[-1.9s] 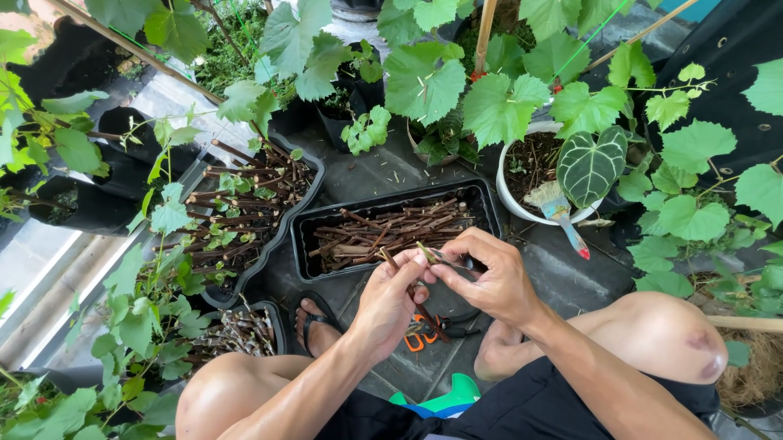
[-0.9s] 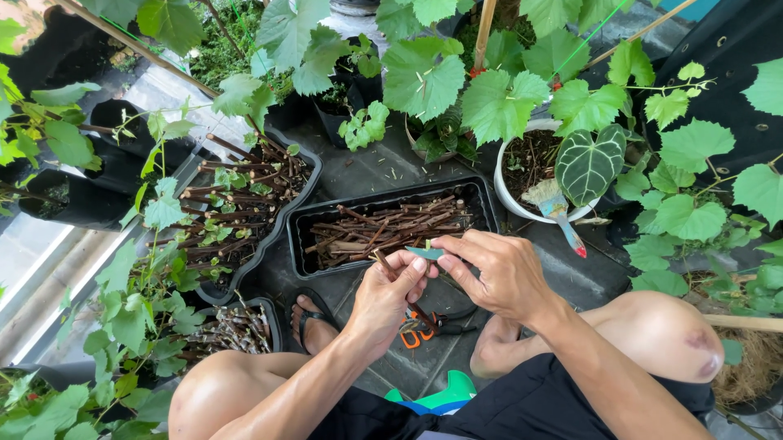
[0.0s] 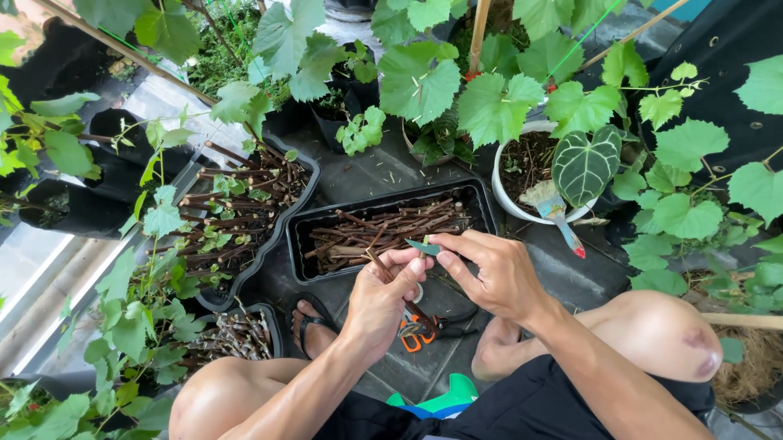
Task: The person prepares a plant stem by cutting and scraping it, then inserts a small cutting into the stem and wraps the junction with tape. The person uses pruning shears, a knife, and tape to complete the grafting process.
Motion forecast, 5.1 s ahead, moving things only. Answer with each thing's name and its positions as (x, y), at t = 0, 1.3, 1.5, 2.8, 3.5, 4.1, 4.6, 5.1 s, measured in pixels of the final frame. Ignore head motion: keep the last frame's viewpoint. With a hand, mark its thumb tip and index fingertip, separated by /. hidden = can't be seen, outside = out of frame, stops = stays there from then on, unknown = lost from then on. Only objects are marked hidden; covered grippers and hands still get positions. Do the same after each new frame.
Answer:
long brown vine stem: (401, 295) (400, 297) (399, 296) (406, 308) (400, 319) (397, 322) stops
small green-tipped bud cutting: (425, 249) (421, 251) (417, 251) (444, 241) (444, 261) (441, 265) (440, 266) (434, 267)
black-handled grafting knife: (437, 251) (468, 203) (457, 239) (488, 238) (480, 238) (475, 247) (472, 248) (471, 254)
left hand: (424, 261)/(425, 254) (419, 267)/(417, 259) (421, 263)/(413, 256) (417, 269)/(440, 269) (424, 283)/(450, 278) (425, 282)/(451, 298) (425, 284)/(450, 301) (427, 276)/(439, 308)
right hand: (442, 252)/(432, 243) (479, 211)/(469, 196) (445, 252)/(446, 238) (462, 245)/(460, 233) (455, 254)/(449, 244) (451, 257)/(444, 248) (451, 259)/(444, 251) (441, 262)/(438, 253)

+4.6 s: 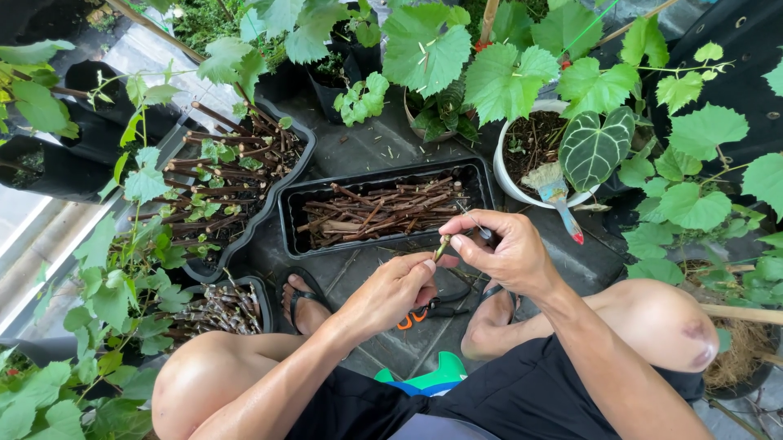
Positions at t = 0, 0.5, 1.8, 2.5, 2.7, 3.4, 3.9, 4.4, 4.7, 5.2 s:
long brown vine stem: (394, 306) (393, 305) (392, 307) (381, 273) (376, 259) (349, 246) (341, 254) (369, 259) (384, 268) (387, 277)
small green-tipped bud cutting: (442, 248) (437, 249) (435, 250) (425, 220) (419, 204) (405, 205) (371, 204) (403, 206) (428, 225) (429, 237)
black-handled grafting knife: (482, 231) (481, 238) (481, 243) (466, 214) (440, 255) (437, 273) stops
white grafting tape roll: (412, 272) (412, 272) (412, 272) (412, 272) (412, 272) (406, 269) (389, 208) (415, 197) (433, 204) (430, 212)
left hand: (427, 267)/(451, 284) (429, 258)/(439, 291) (429, 261)/(446, 280) (416, 230)/(429, 255) (405, 217)/(422, 238) (386, 220)/(394, 225) (357, 217)/(374, 237) (393, 219)/(413, 243) (415, 236)/(428, 260) (417, 246)/(428, 267)
right hand: (454, 241)/(448, 232) (443, 244)/(441, 234) (441, 251)/(436, 239) (460, 231)/(460, 209) (441, 263)/(433, 255) (403, 300)/(402, 294) (412, 254)/(399, 227) (428, 265)/(430, 264) (440, 234)/(440, 223) (447, 221)/(442, 223)

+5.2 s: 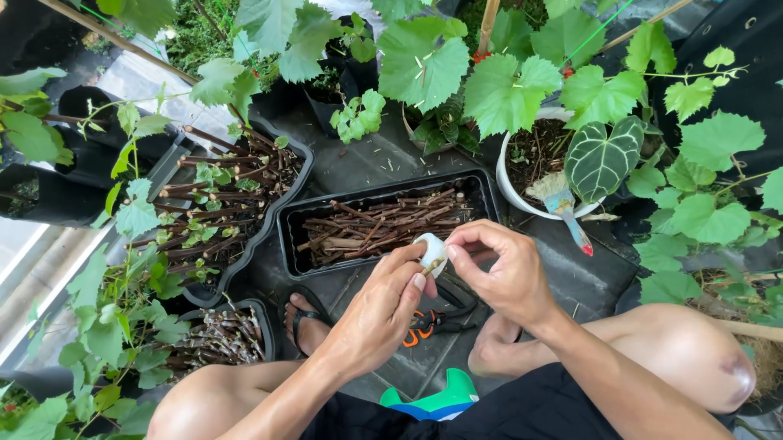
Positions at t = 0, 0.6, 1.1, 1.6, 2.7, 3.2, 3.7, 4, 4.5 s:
small green-tipped bud cutting: (432, 266) (431, 267) (417, 246) (407, 236) (437, 256) (444, 260) (440, 242) (439, 243) (441, 251)
white grafting tape roll: (431, 254) (432, 264) (430, 254) (443, 267) (444, 248) (446, 254) (442, 257) (442, 256) (463, 269)
left hand: (419, 278)/(432, 298) (418, 278)/(431, 301) (410, 262)/(431, 288) (398, 266)/(423, 253) (424, 270)/(426, 272) (430, 275)/(427, 271) (419, 261)/(429, 263) (424, 263)/(431, 266) (430, 268)/(438, 283)
right hand: (451, 248)/(445, 249) (451, 248)/(449, 254) (419, 274)/(430, 277) (452, 275)/(450, 264) (450, 268)/(445, 258) (451, 275)/(444, 262) (440, 268)/(443, 267) (437, 265)/(444, 269) (440, 272)/(453, 271)

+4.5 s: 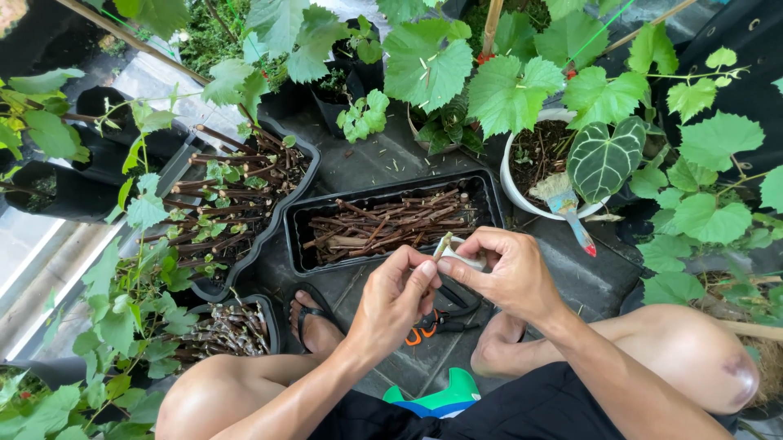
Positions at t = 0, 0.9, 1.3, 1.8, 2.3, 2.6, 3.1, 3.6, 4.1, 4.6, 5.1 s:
small green-tipped bud cutting: (443, 244) (432, 233) (429, 236) (422, 240) (434, 241) (431, 239) (425, 233) (432, 240) (422, 236) (426, 239) (431, 246)
left hand: (432, 261)/(440, 276) (427, 254)/(425, 255) (421, 252)/(424, 255) (421, 252)/(422, 254) (428, 260)/(434, 256) (427, 257)/(431, 255) (423, 255)/(423, 255) (424, 257)/(423, 254) (422, 255)/(423, 266) (424, 257)/(421, 255) (420, 256)/(428, 259)
right hand: (442, 265)/(455, 265) (442, 259)/(458, 257) (443, 259)/(458, 253) (440, 259)/(455, 256) (443, 259)/(459, 255) (441, 261)/(456, 255) (443, 262)/(460, 257) (445, 257)/(460, 251) stops

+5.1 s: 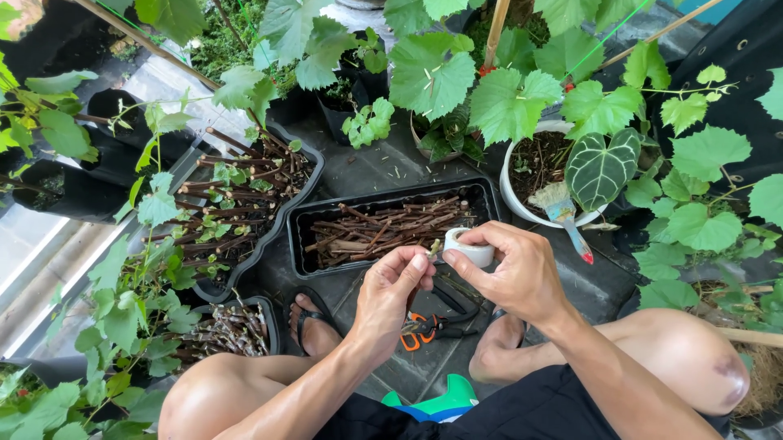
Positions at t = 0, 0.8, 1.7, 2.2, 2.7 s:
white grafting tape roll: (469, 247) (470, 251) (462, 267) (469, 258) (471, 250)
right hand: (449, 254)/(460, 248) (453, 255)/(461, 252) (439, 263)/(458, 272) (447, 266)/(457, 258) (454, 262)/(462, 254)

